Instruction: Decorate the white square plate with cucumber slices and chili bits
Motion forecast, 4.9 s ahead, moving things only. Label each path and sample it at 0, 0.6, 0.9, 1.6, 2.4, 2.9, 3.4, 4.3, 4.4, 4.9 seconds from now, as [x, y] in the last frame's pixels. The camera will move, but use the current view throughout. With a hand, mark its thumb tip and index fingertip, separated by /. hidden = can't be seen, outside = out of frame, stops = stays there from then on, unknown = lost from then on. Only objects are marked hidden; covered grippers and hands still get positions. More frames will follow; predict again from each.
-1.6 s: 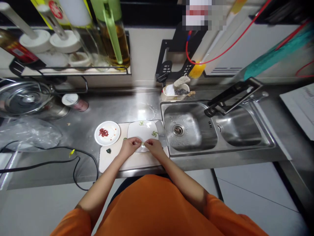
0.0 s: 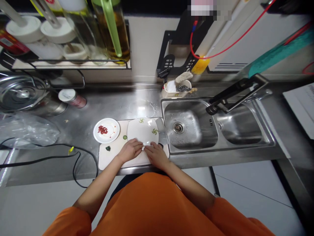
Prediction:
thin cucumber slice: [125, 138] [125, 138] [125, 136] [125, 137] [140, 138] [143, 139] [143, 143] stops
left hand: [142, 149]/[145, 147] [142, 149]/[145, 146] [125, 139]/[126, 135] [124, 139]/[125, 137] [141, 140]/[140, 137] [141, 139]/[143, 138] [141, 144]/[141, 144] [141, 147]/[143, 147] stops
right hand: [148, 153]/[144, 150] [147, 153]/[144, 150] [148, 151]/[145, 148] [149, 152]/[146, 150] [142, 138]/[142, 139] [145, 139]/[144, 140] [147, 142]/[146, 143] stops

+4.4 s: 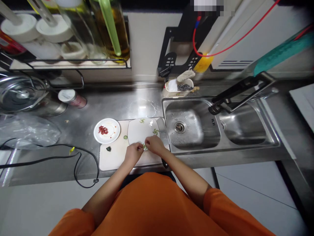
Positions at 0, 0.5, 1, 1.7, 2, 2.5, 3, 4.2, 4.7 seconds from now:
thin cucumber slice: [126, 138] [126, 138] [126, 138] [126, 137] [126, 137] [129, 138] [136, 138] [132, 134] [131, 133]
left hand: [141, 148]/[144, 148] [141, 148]/[143, 148] [141, 147]/[142, 146] [124, 139]/[126, 136] [124, 139]/[125, 136] [127, 138]/[127, 137] [134, 135]/[135, 136] [130, 136]/[131, 137] [129, 134]/[131, 135]
right hand: [147, 143]/[146, 144] [147, 143]/[146, 144] [147, 143]/[147, 144] [150, 143]/[149, 145] [150, 144]/[149, 145] [144, 140]/[143, 141] [138, 137]/[137, 137] [136, 133]/[135, 135] [134, 131]/[133, 132]

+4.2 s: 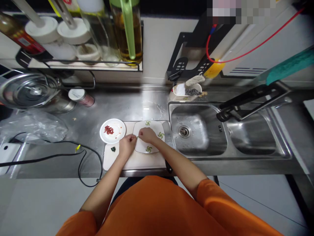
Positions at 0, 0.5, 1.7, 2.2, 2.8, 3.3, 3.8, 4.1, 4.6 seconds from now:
thin cucumber slice: hidden hidden hidden hidden [131, 138] [134, 140] [138, 143] [137, 141] [137, 137]
left hand: [135, 138]/[136, 139] [134, 136]/[135, 137] [133, 135]/[134, 137] [132, 135]/[134, 135] [130, 140]/[130, 137] [129, 140]/[129, 141] [138, 143]/[138, 143] [136, 139]/[136, 141] [137, 138]/[137, 136]
right hand: [141, 136]/[140, 137] [140, 133]/[138, 134] [138, 138]/[136, 137] [138, 137]/[136, 136] [144, 142]/[141, 141] [144, 143]/[142, 142] [141, 142]/[139, 143] [141, 140]/[140, 141] [140, 139]/[139, 140]

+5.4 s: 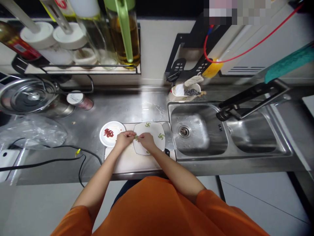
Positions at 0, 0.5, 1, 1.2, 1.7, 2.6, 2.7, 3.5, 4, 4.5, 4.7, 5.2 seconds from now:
left hand: [134, 136]/[135, 134] [134, 136]/[135, 134] [135, 136]/[136, 136] [135, 136]/[136, 136] [135, 136]/[137, 137] [135, 136]/[136, 138] [135, 136]/[137, 138] [110, 136]/[110, 136] [105, 134]/[107, 130] [108, 137]/[106, 136] stops
right hand: [139, 139]/[137, 140] [140, 137]/[138, 137] [141, 137]/[139, 138] [141, 137]/[139, 137] [140, 136]/[138, 137] [141, 137]/[139, 138] [142, 137]/[139, 138] [152, 148]/[150, 148] [151, 150]/[150, 151] [152, 152]/[150, 154] [153, 151]/[151, 152] [157, 150]/[156, 152]

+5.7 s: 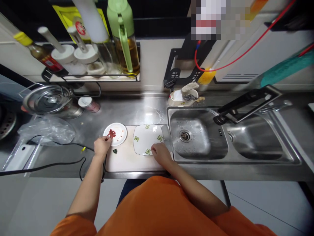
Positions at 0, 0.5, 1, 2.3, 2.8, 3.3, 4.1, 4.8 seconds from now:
red chili bit: hidden hidden [111, 137] [138, 138] stops
left hand: [110, 138]/[110, 138] [111, 138]/[110, 138] [111, 138]/[111, 138] [135, 140]/[136, 141] [135, 140]/[136, 141] [135, 140]/[135, 140] [122, 138]/[122, 138] [112, 137]/[111, 137]
right hand: [153, 148]/[152, 151] [151, 148]/[150, 150] [152, 147]/[151, 150] [141, 138]/[139, 139] [139, 138]/[137, 139] [139, 139]/[137, 139] [144, 138]/[141, 138] [147, 142]/[145, 144]

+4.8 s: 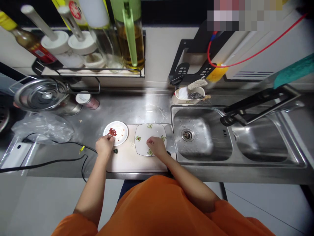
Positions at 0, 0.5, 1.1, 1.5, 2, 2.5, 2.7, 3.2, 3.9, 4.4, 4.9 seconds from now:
red chili bit: hidden hidden hidden [114, 137] [127, 134] [141, 135] [145, 134] [152, 132] [153, 127] stops
left hand: [113, 137]/[111, 137] [115, 139]/[116, 138] [116, 139]/[116, 138] [114, 138]/[114, 138] [126, 135]/[127, 135] [140, 137]/[141, 136] [144, 134]/[145, 135] [150, 135]/[150, 135] [153, 127]/[151, 130] [149, 126]/[149, 128] [149, 126]/[149, 127]
right hand: [149, 143]/[147, 145] [148, 144]/[147, 146] [148, 144]/[147, 146] [148, 144]/[147, 146] [142, 137]/[140, 136] [144, 135]/[142, 136] [147, 133]/[145, 134] [154, 131]/[152, 132] [154, 127]/[153, 127] stops

